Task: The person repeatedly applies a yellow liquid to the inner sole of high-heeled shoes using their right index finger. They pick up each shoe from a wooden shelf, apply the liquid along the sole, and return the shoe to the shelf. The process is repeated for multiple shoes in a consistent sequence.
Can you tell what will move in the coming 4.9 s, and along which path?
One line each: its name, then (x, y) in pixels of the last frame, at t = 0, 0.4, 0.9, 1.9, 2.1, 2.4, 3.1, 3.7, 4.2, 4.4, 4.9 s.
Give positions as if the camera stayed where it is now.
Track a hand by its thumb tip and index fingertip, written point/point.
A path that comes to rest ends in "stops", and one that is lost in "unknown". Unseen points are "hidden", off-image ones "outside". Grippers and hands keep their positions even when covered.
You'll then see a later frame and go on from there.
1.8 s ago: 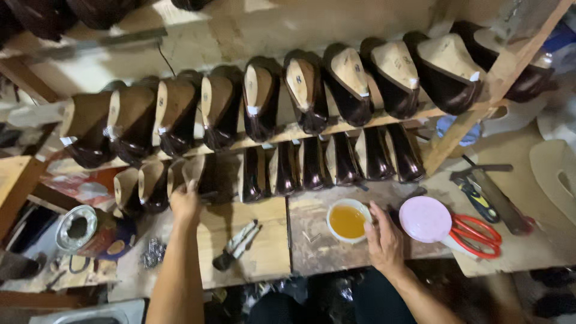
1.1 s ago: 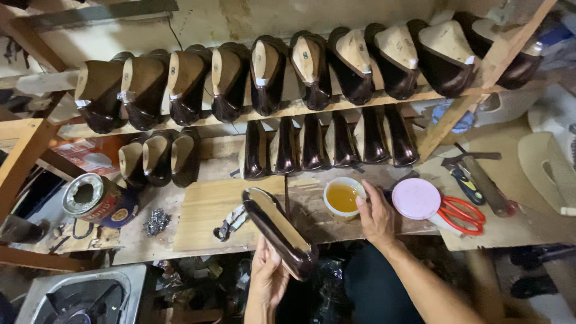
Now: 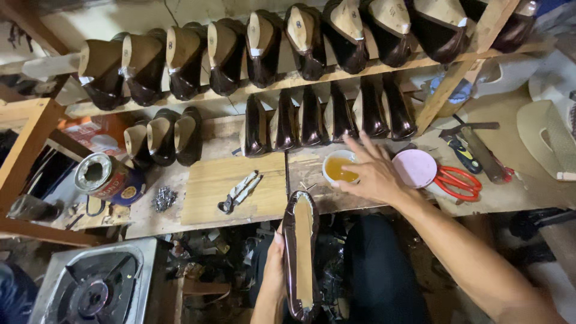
glossy dark brown shoe on a wooden last: (301, 255) (310, 249) (319, 244) (311, 254) (306, 255) (312, 254) (308, 257) (306, 247) (295, 251) (296, 252) (314, 250)
left hand: (276, 232)/(295, 214) (286, 224)/(302, 207) (300, 217)/(314, 197) (284, 229)/(297, 206) (279, 231)/(295, 207) (291, 230)/(304, 205) (286, 225)/(303, 205) (282, 215)/(298, 199) (262, 227)/(287, 214) (265, 233)/(283, 209) (289, 234)/(299, 208)
right hand: (337, 186)/(344, 171) (342, 194)/(335, 200) (328, 267)/(314, 256) (334, 184)/(341, 169) (338, 177)/(345, 179) (316, 245)/(304, 225) (315, 259)/(302, 253) (310, 284)/(297, 273) (330, 183)/(335, 165) (334, 181)/(341, 170) (308, 230)/(299, 200)

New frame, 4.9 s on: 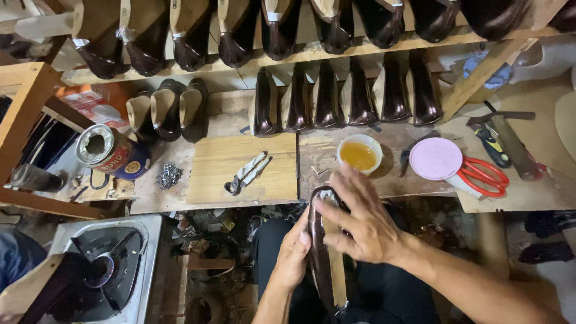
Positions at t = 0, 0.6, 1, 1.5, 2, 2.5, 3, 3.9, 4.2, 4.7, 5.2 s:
glossy dark brown shoe on a wooden last: (330, 252) (326, 248) (328, 247) (288, 223) (300, 239) (302, 221) (310, 220) (313, 224) (313, 227) (313, 227) (308, 220)
left hand: (305, 235)/(315, 203) (309, 240)/(315, 204) (315, 245)/(315, 204) (244, 223)/(268, 197) (259, 234)/(295, 207) (278, 221)/(289, 193) (290, 220)/(297, 191) (291, 216)/(303, 196) (290, 215)/(306, 197) (290, 215)/(310, 198) (290, 228)/(293, 193)
right hand: (327, 232)/(319, 199) (332, 218)/(321, 203) (333, 217)/(323, 199) (338, 216)/(326, 192) (346, 169)/(348, 152) (347, 204)/(342, 209) (317, 277)/(302, 260) (312, 287)/(299, 271) (311, 290)/(297, 275) (316, 293)/(302, 283) (317, 284)/(305, 269)

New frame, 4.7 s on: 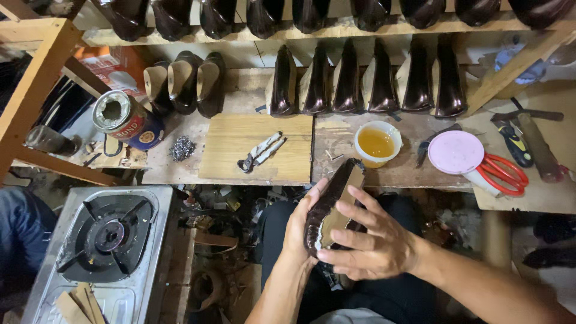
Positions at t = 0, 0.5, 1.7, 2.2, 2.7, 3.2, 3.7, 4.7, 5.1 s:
glossy dark brown shoe on a wooden last: (333, 207) (332, 197) (333, 203) (341, 208) (327, 202) (338, 224) (339, 234) (319, 235) (322, 236)
left hand: (312, 192)/(330, 178) (314, 203)/(317, 170) (312, 196)/(317, 170) (322, 204)/(326, 173) (315, 201)/(307, 170) (319, 226)/(322, 188) (321, 234)/(331, 195) (295, 236)/(307, 196) (305, 242)/(311, 203)
right hand: (334, 269)/(323, 258) (338, 260)/(327, 244) (377, 186)/(369, 169) (355, 217)/(342, 192) (337, 253)/(326, 234) (354, 229)/(342, 213) (363, 205)/(352, 189) (375, 174)/(371, 165) (339, 206)/(330, 185)

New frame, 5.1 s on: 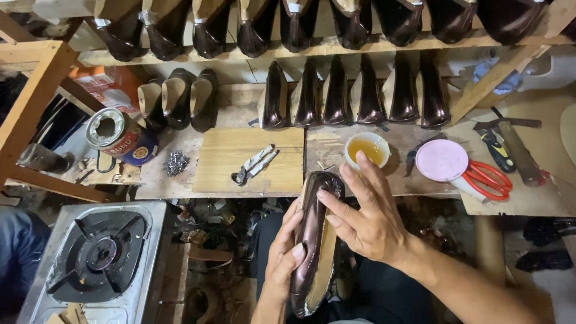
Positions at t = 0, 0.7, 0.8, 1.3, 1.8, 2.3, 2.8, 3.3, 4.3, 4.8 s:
glossy dark brown shoe on a wooden last: (315, 245) (319, 247) (316, 246) (305, 248) (304, 249) (296, 257) (303, 250) (299, 237) (313, 231) (306, 232)
left hand: (298, 251)/(304, 213) (300, 253)/(306, 213) (297, 250)/(304, 211) (282, 244)/(303, 208) (280, 244)/(297, 212) (271, 251)/(296, 215) (279, 245)/(301, 210) (278, 229)/(294, 199) (291, 223)/(307, 194) (284, 223)/(299, 193)
right hand: (329, 215)/(320, 195) (341, 210)/(333, 188) (342, 211)/(333, 192) (337, 211)/(327, 191) (340, 215)/(332, 200) (366, 172)/(369, 165) (339, 223)/(325, 200) (325, 253)/(313, 237) (333, 215)/(323, 195) (351, 176)/(358, 154)

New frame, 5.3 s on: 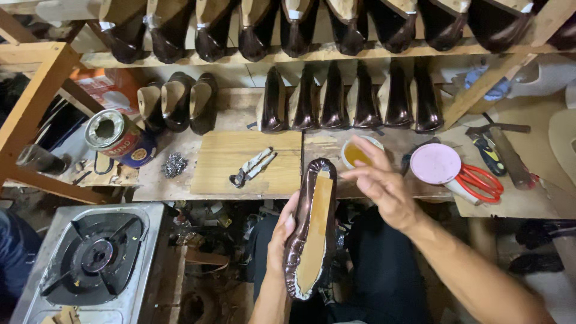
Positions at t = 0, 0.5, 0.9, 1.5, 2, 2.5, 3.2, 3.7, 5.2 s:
glossy dark brown shoe on a wooden last: (311, 229) (305, 218) (304, 213) (322, 228) (320, 222) (315, 220) (315, 225) (316, 227) (295, 220)
left hand: (290, 219)/(310, 190) (286, 205)/(296, 184) (286, 203)/(292, 183) (299, 225)/(308, 193) (301, 218)/(304, 189) (298, 209)/(300, 188) (298, 209)/(302, 191) (302, 211)/(306, 194) (268, 214)/(274, 191)
right hand: (365, 184)/(347, 181) (329, 256)/(314, 240) (329, 243)/(316, 224) (341, 201)/(332, 179) (327, 239)/(319, 209) (318, 275)/(305, 257) (320, 296)/(306, 278) (319, 292)/(306, 271) (345, 253)/(331, 225)

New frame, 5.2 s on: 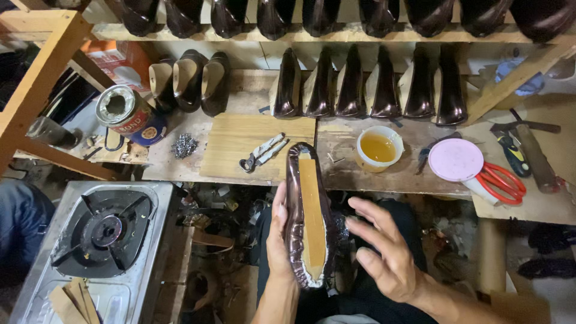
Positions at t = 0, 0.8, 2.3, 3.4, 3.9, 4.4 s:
glossy dark brown shoe on a wooden last: (308, 214) (329, 225) (261, 72) (267, 69) stops
left hand: (281, 207)/(287, 183) (261, 220)/(292, 214) (238, 82)/(252, 80) (260, 80)/(267, 86) (286, 92)/(276, 88) (288, 87)/(273, 84)
right hand: (361, 254)/(347, 223) (390, 220)/(391, 169) (415, 134)/(419, 123) (410, 138)/(414, 126) stops

